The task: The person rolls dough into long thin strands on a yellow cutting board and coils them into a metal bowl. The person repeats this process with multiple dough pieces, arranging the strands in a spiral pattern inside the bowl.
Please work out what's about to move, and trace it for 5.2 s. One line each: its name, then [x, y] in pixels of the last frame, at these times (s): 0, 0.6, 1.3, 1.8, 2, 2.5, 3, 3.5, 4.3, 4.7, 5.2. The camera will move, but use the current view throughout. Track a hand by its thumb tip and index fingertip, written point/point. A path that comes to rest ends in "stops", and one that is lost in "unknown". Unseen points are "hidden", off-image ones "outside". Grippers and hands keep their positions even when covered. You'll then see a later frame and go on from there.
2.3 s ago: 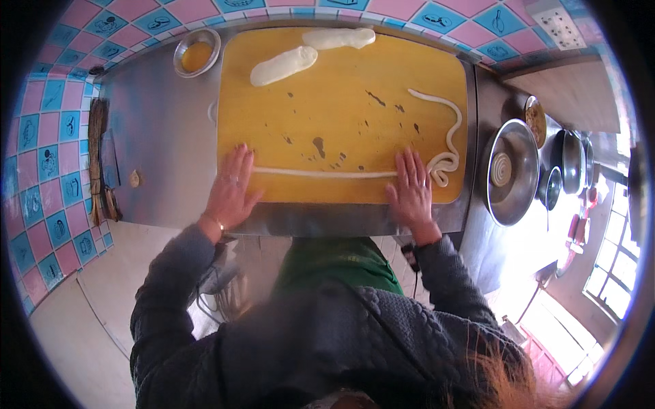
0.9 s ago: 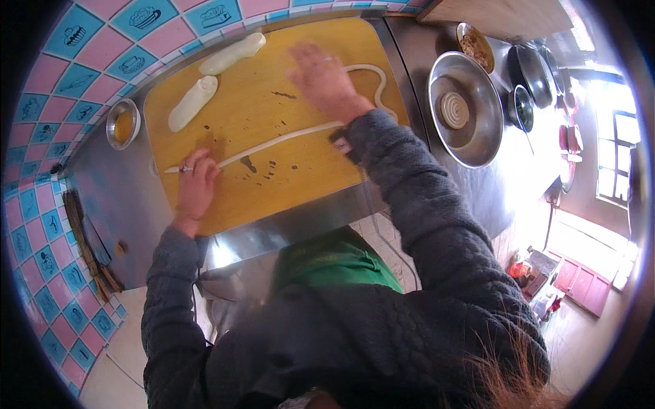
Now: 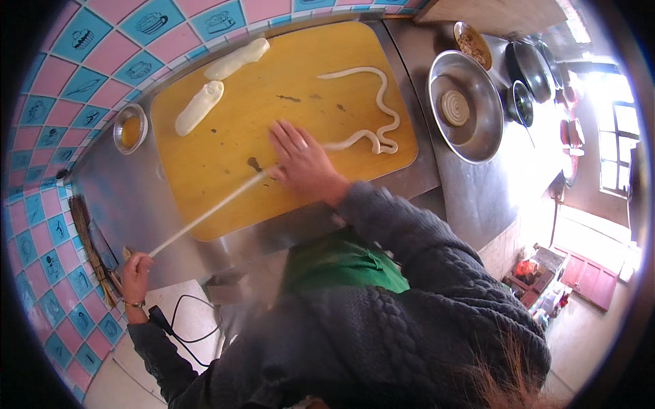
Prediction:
long thin dough strand: [333, 146] [302, 207] [288, 162] [269, 169] [267, 176] [253, 172] [257, 207] [253, 195] [259, 188] [253, 162] [251, 149]
left hand: [144, 259]/[145, 259] [99, 281]/[103, 276] [103, 269]/[110, 268] [102, 290]/[108, 291] [99, 295]/[104, 299] [91, 304]/[93, 299] [79, 303]/[79, 291] [66, 306]/[66, 292] [71, 328]/[71, 318] [66, 322]/[66, 312] [58, 323]/[58, 313]
right hand: [273, 173]/[274, 136] [294, 131]/[299, 112] [227, 187]/[225, 149] [223, 215]/[203, 192] [219, 213]/[202, 186] [194, 214]/[178, 187] [255, 189]/[248, 157] [258, 189]/[252, 156] [281, 171]/[279, 140] [273, 111]/[274, 80] [271, 104]/[278, 77]

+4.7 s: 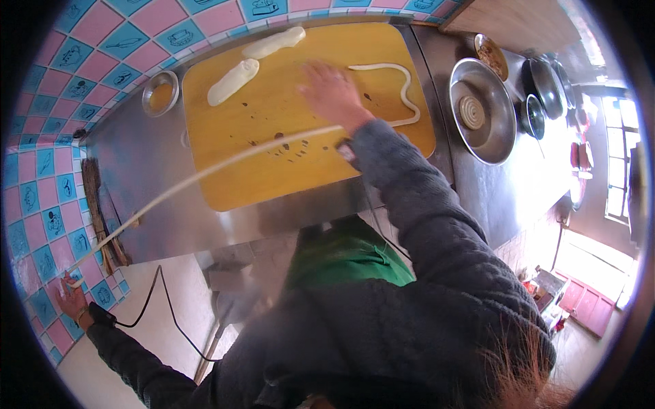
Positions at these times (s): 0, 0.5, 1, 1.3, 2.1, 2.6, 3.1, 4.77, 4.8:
long thin dough strand: [276, 143] [276, 130] [274, 164] [265, 110] [259, 144] [342, 134] [438, 124] [408, 117] [408, 118]
left hand: [58, 284]/[60, 274] [48, 283]/[51, 273] [41, 267]/[42, 251] [55, 253]/[60, 238] [67, 223]/[82, 181] [236, 76]/[332, 56] [384, 132]/[381, 130] [462, 88]/[455, 92] [463, 86]/[456, 91]
right hand: [304, 95]/[308, 67] [302, 89]/[311, 65] [322, 149]/[318, 139] [341, 99]/[342, 82] [276, 163]/[277, 131] [329, 147]/[315, 155] [584, 110]/[582, 101] [472, 129]/[470, 129] [472, 129]/[469, 130]

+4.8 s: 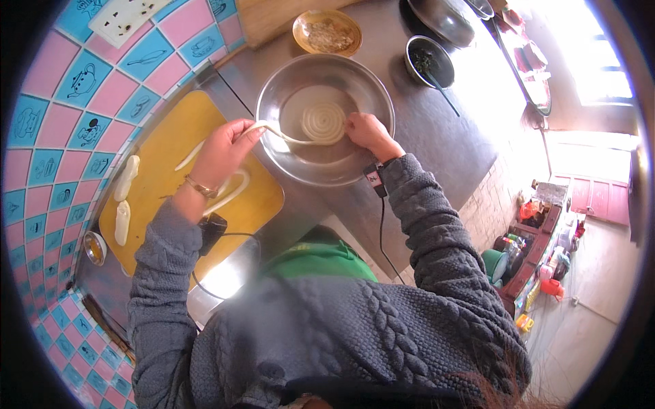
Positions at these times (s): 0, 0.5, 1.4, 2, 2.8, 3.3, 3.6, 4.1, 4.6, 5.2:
long thin dough strand: [244, 182] [243, 180] [298, 105] [300, 99] [221, 173] [210, 175] [182, 201] [196, 216] [208, 225] [242, 186]
left hand: [257, 132]/[262, 135] [277, 102]/[282, 115] [301, 89]/[301, 97] [300, 103]/[290, 100] [181, 169]/[178, 165] [129, 291]/[127, 285] [109, 303]/[106, 291] [118, 306]/[112, 299] [214, 243]/[193, 224] [200, 257]/[176, 245]
right hand: [347, 126]/[347, 125] [345, 134]/[346, 130] [341, 125]/[341, 124] [318, 214]/[317, 211] [236, 247]/[233, 242] [245, 230]/[241, 225] [218, 176]/[209, 171] [245, 166]/[237, 162] [221, 234]/[205, 207] [216, 224]/[203, 195]

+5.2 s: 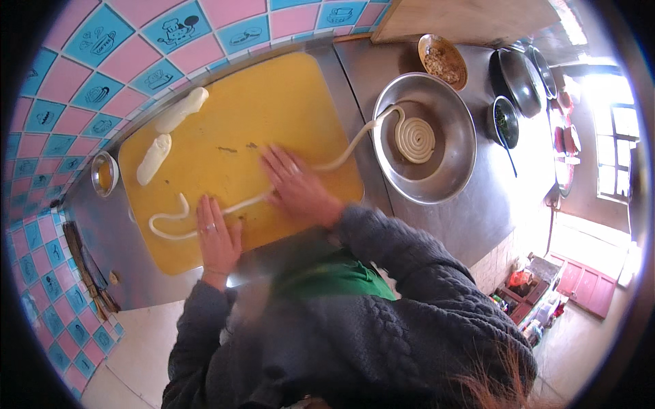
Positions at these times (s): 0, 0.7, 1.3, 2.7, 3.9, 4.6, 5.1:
long thin dough strand: [312, 169] [278, 149] [251, 165] [299, 159] [363, 181] [372, 191] [343, 179]
left hand: [232, 227]/[210, 205] [264, 151]/[238, 129] [220, 135]/[207, 123] [210, 239]/[206, 227] [172, 277]/[154, 259] [155, 288]/[133, 260] [81, 246]/[71, 232]
right hand: [268, 198]/[267, 162] [282, 125]/[288, 94] [265, 140]/[266, 120] [325, 149]/[330, 141] [450, 87]/[448, 90] [433, 159]/[432, 155] [422, 161]/[425, 166]

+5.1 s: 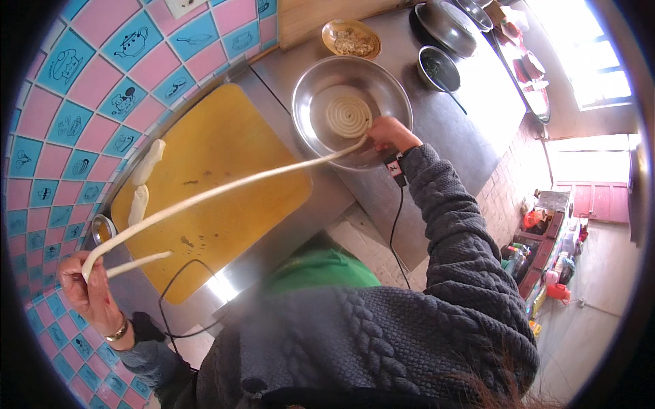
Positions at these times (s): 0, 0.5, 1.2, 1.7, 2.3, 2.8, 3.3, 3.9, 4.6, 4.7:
long thin dough strand: [276, 172] [260, 179] [232, 203] [219, 133] [237, 88] [279, 88] [324, 97] [365, 135] [380, 155] [381, 158]
left hand: [90, 271]/[81, 263] [177, 257]/[169, 246] [128, 277]/[126, 272] unknown
right hand: [369, 136]/[375, 139] [347, 118]/[347, 114] [249, 198]/[244, 193] [243, 135]/[243, 126] [283, 67]/[283, 59] [325, 56]/[322, 51] [363, 72]/[361, 67] [378, 105]/[371, 101] [373, 152]/[364, 144] [379, 152]/[372, 140]

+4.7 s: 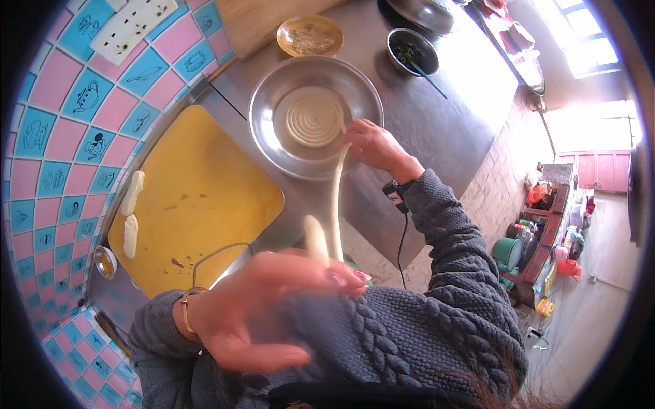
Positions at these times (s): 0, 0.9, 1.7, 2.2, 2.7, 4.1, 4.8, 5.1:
long thin dough strand: [339, 169] [296, 150] [285, 124] [279, 120] [286, 106] [312, 125] [314, 124] [319, 124]
left hand: [300, 359]/[332, 273] [191, 153]/[201, 106] [253, 52]/[263, 44] [247, 69]/[250, 58] [275, 133]/[276, 119] [257, 153]/[260, 139] [242, 183]/[243, 173] [237, 189]/[239, 180]
right hand: [353, 152]/[343, 141] [343, 135]/[337, 126] [260, 66]/[250, 54] [247, 36]/[242, 39] [309, 28]/[308, 21] [354, 132]/[350, 129] [343, 102]/[335, 96] [355, 130]/[352, 126]

